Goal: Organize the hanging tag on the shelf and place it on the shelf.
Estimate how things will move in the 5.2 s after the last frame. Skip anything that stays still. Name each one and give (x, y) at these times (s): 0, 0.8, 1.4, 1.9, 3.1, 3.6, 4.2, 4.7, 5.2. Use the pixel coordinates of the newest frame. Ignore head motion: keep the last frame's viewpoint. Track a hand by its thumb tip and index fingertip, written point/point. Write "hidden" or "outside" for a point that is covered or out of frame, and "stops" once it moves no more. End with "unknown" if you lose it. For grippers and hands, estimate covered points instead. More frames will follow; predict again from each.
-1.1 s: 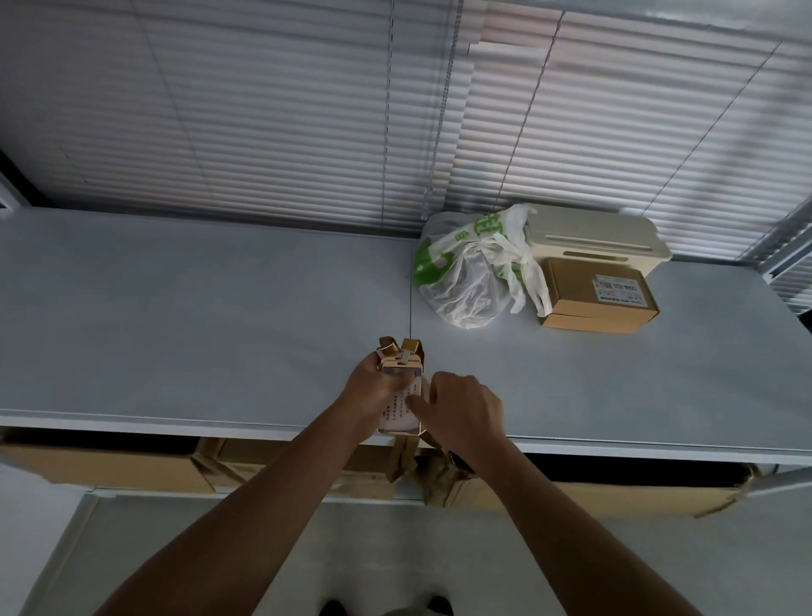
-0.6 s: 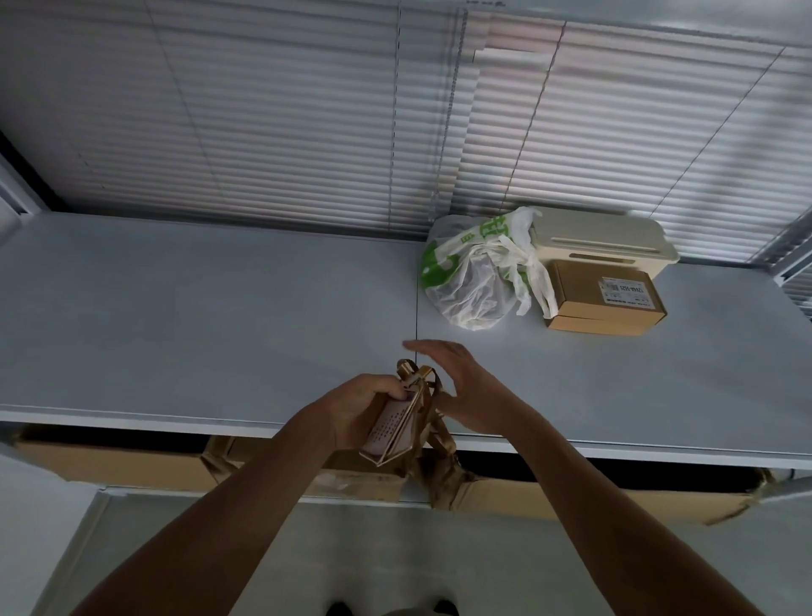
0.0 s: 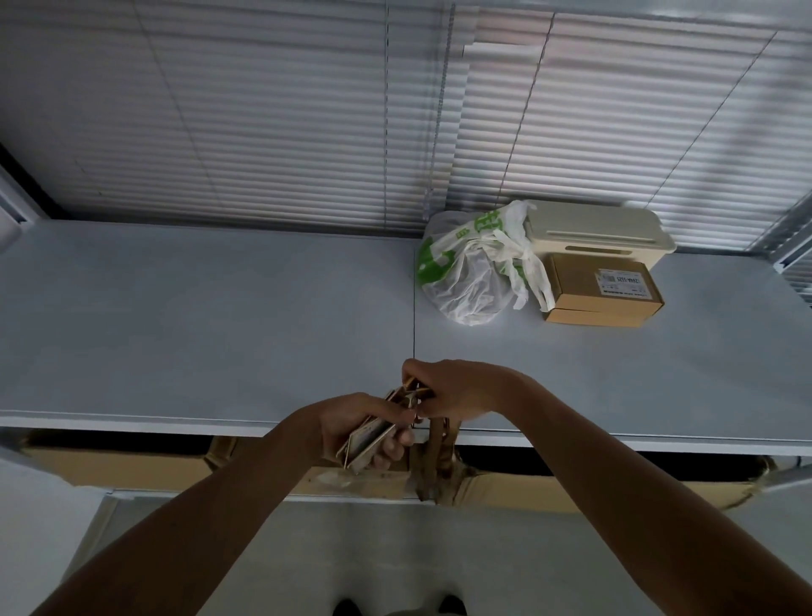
bunch of badge tags with brown lanyards: (386, 423) (360, 428) (384, 383) (369, 398) (317, 382) (355, 368) (370, 339) (362, 276) (377, 271)
left hand: (415, 425)/(417, 427) (363, 442)/(400, 457) (391, 386)/(415, 403) (378, 399)/(399, 432) (318, 387)/(348, 401) (371, 369)/(392, 364) (378, 340)/(386, 334) (359, 272)/(359, 266) (367, 263)/(371, 260)
right hand: (415, 410)/(412, 393) (408, 385)/(400, 387) (400, 332)/(401, 331) (392, 358)/(385, 373) (359, 363)/(358, 375) (392, 345)/(391, 348) (416, 335)/(426, 338) (404, 367)/(408, 357) (386, 347)/(395, 323)

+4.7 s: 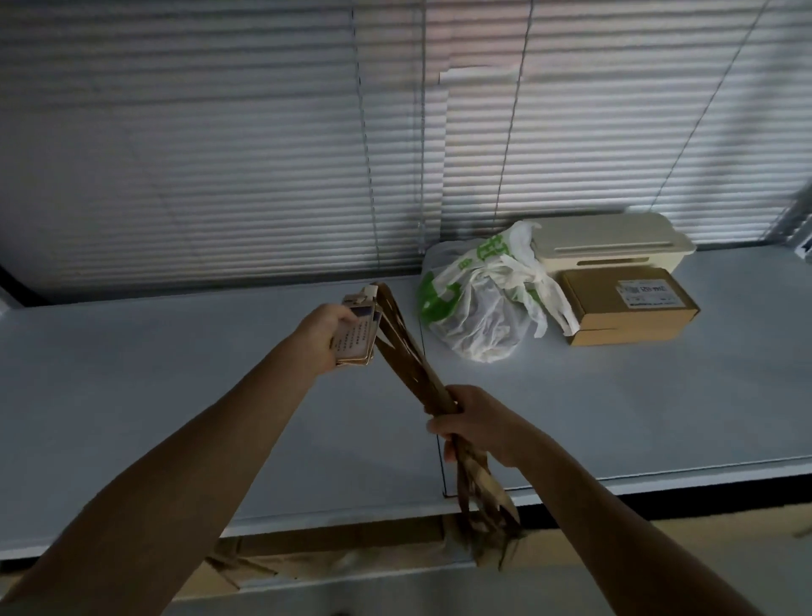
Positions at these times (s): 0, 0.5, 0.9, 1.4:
bunch of badge tags with brown lanyards: (363, 328) (379, 316) stops
left hand: (359, 323)/(358, 315) (366, 308)/(370, 305) (358, 298)/(346, 289) (361, 303)/(348, 294)
right hand: (426, 429)/(429, 415) (400, 402)/(406, 373) (397, 404)/(392, 376) (396, 415)/(397, 390)

